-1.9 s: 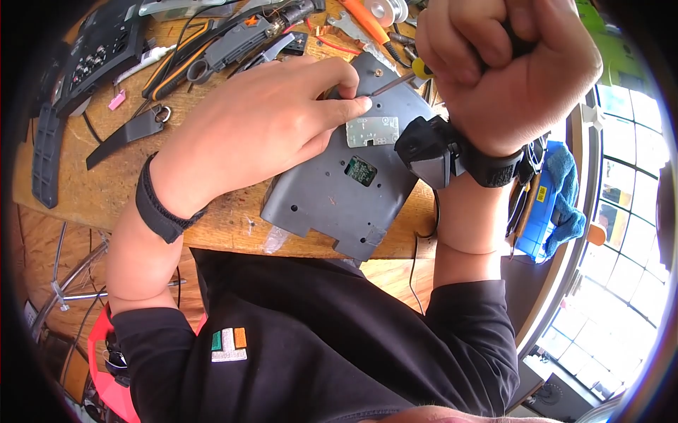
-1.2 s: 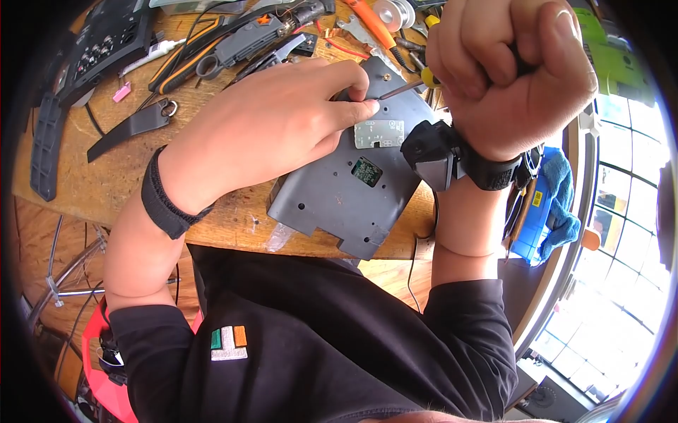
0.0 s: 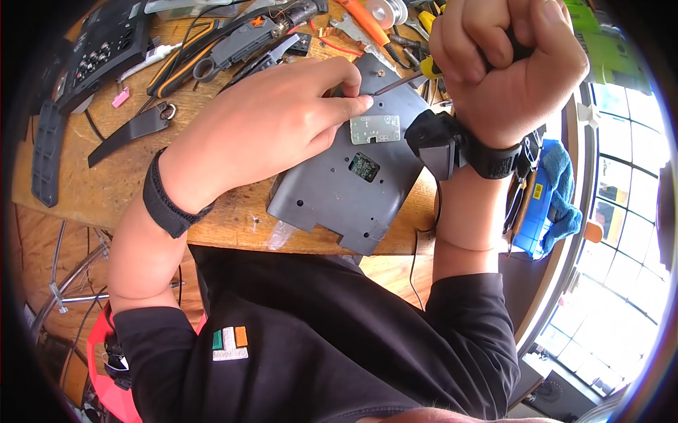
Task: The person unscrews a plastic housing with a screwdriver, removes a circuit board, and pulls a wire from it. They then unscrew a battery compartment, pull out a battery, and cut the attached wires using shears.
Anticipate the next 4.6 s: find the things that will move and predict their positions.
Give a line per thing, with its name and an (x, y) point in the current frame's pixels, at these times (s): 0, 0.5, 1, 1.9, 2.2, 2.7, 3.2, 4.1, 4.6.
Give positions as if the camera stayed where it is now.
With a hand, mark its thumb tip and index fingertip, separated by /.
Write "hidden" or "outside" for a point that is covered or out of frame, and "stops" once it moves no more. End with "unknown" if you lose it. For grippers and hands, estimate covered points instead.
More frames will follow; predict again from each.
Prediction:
green and yellow screwdriver: (430, 68) (447, 64) (435, 64) (456, 69) (457, 76) (482, 77) (464, 57) (504, 113) (509, 96)
left hand: (324, 119)/(380, 104) (326, 123)/(377, 103) (328, 125)/(375, 105) (345, 136)/(375, 111) (350, 132)/(379, 109) (348, 137)/(378, 112) (349, 144)/(371, 113) stops
right hand: (560, 4)/(531, 36) (585, 18)/(553, 41) (576, 16)/(547, 42) outside/(520, 26) outside/(513, 19) outside/(502, 20) outside/(480, 12) (551, 134)/(530, 110) (517, 136)/(523, 110)

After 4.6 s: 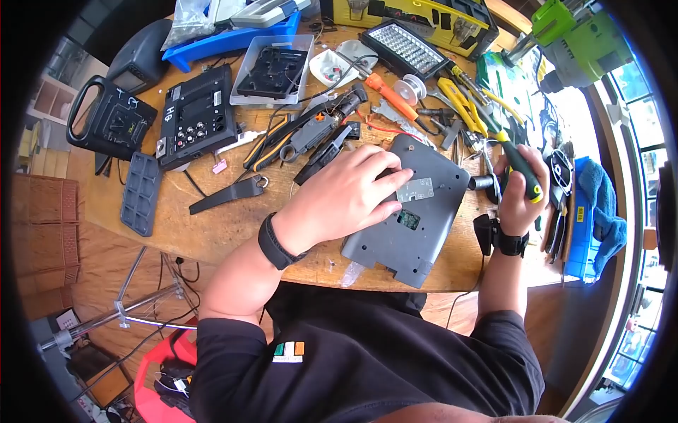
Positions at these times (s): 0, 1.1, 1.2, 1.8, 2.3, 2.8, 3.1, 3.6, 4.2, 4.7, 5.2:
green and yellow screwdriver: (503, 140) (489, 162) (488, 162) (488, 160) (490, 163) (489, 168) (490, 165) (497, 154) (502, 157) (489, 138) (462, 149)
left hand: (392, 205)/(406, 176) (383, 176)/(385, 170) (383, 176)/(386, 172) (383, 173)/(383, 169) (393, 172)/(391, 167) (396, 171)/(394, 162) (393, 169)/(394, 161) (381, 161)/(385, 149) (398, 163)/(380, 161) (392, 155)/(382, 154) (391, 166)/(389, 157)
right hand: (513, 171)/(519, 146) (501, 180)/(507, 163) (500, 180)/(504, 164) (499, 179)/(506, 163) (496, 182)/(508, 169) (498, 183)/(506, 170) (500, 180)/(508, 167) (509, 168)/(513, 157) (514, 167)/(518, 158) (491, 157)/(504, 142) (473, 167)/(479, 153)

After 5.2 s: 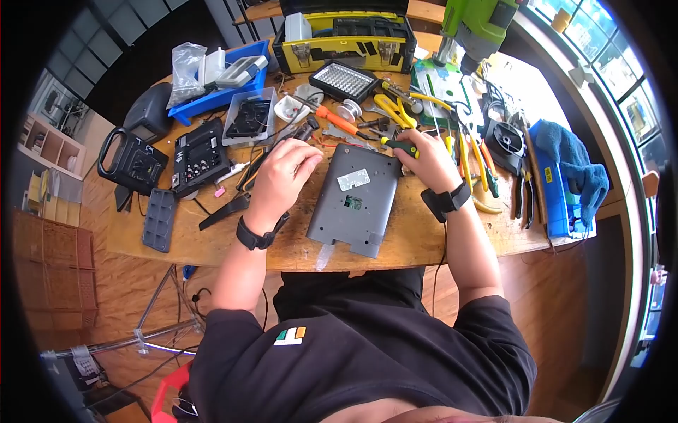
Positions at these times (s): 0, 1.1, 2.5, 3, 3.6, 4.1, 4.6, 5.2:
left hand: (317, 159)/(316, 154) (326, 131)/(330, 120) (344, 130)/(339, 103) (340, 123)/(341, 102) (342, 143)/(343, 109) (344, 134)/(345, 105) (337, 125)/(330, 107) (337, 122)/(324, 109)
right hand: (398, 152)/(402, 141) (372, 120)/(373, 107) (336, 125)/(334, 117) (337, 121)/(333, 111) (337, 126)/(331, 123) (346, 115)/(336, 114) (337, 124)/(332, 111) (331, 131)/(325, 114)

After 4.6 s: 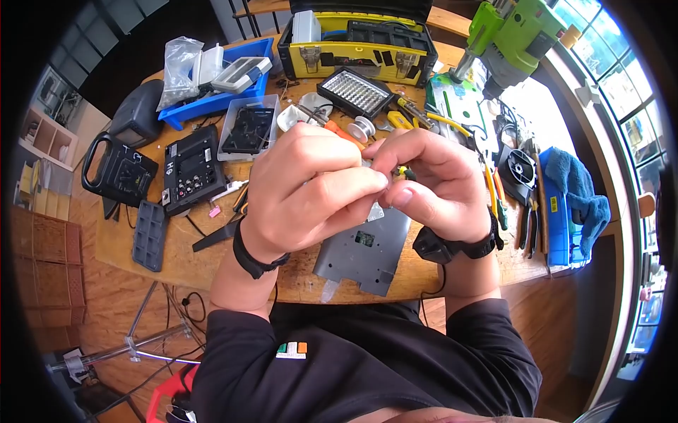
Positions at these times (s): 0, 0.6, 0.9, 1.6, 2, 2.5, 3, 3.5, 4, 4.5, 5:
tiny green circuit board: hidden hidden hidden hidden hidden (393, 135) (416, 96) (436, 123) hidden hidden hidden
left hand: (374, 183)/(378, 172) (380, 186)/(370, 174) (373, 177)/(370, 168) (363, 159)/(381, 139) (358, 167)/(388, 141) (354, 163)/(381, 139) (303, 119)/(309, 96) (220, 163)/(230, 154) (189, 225)/(188, 221) (228, 192)/(223, 188) (242, 169)/(241, 145)
right hand: (383, 193)/(375, 170) (374, 200)/(365, 174) (377, 187)/(369, 167) (391, 152)/(377, 137) (398, 149)/(392, 138) (399, 142)/(397, 136) (414, 122)/(413, 103) (443, 116)/(437, 112) (447, 120)/(435, 121) (466, 129)/(454, 127) (480, 134)/(471, 131)

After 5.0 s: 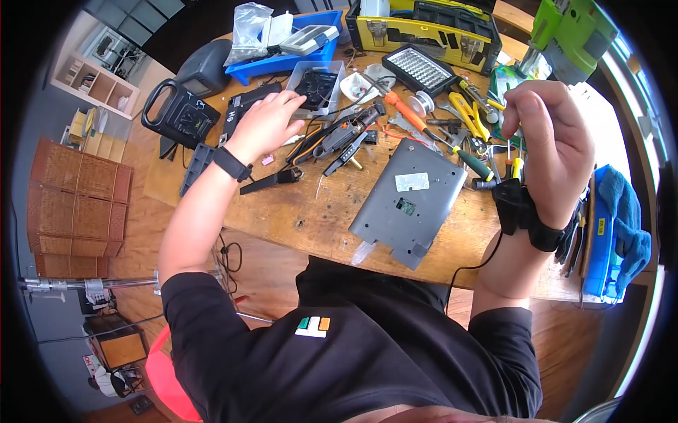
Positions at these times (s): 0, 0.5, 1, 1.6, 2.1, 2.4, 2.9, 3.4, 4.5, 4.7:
small black plastic housing with brass insert: hidden hidden hidden hidden hidden hidden hidden hidden (388, 40) (425, 63)
left hand: (298, 122)/(301, 100) (324, 85)/(325, 67) (352, 43)/(347, 45) (352, 57)/(351, 51) (348, 58)/(349, 54) (344, 47)/(348, 46) (353, 49)/(357, 53) (360, 54)/(361, 52) (385, 49)/(383, 33) (418, 76)/(417, 47)
right hand: (516, 96)/(510, 95) (535, 93)/(526, 94) (599, 109)/(582, 107) (618, 126)/(599, 120) (615, 122)/(597, 116) (617, 122)/(599, 116) (623, 127)/(604, 119) (658, 182)/(639, 135) (573, 102)/(561, 109) (468, 86)/(478, 79)

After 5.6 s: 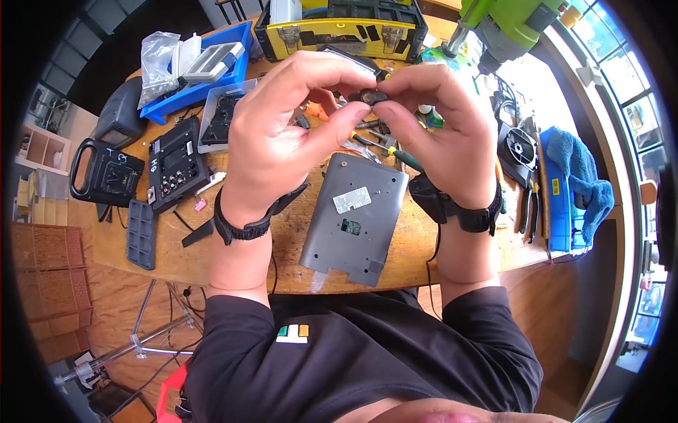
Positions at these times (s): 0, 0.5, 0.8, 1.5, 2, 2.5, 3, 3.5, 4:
small black plastic housing with brass insert: (368, 97) (373, 98) (375, 94) (370, 95) (373, 97) (373, 108) (384, 121) stops
left hand: (353, 110)/(360, 75) (363, 105)/(369, 79) (353, 104)/(361, 78) (354, 103)/(360, 76) (358, 107)/(365, 76) (367, 116)/(378, 83) (383, 131)/(384, 84) (391, 135)/(378, 84) (387, 129)/(382, 84)
right hand: (372, 109)/(386, 88) (379, 111)/(392, 93) (383, 101)/(394, 89) (378, 114)/(395, 92) (385, 115)/(399, 98) (390, 109)/(400, 119) (392, 114)/(404, 126) (384, 115)/(400, 122) (386, 107)/(401, 106)

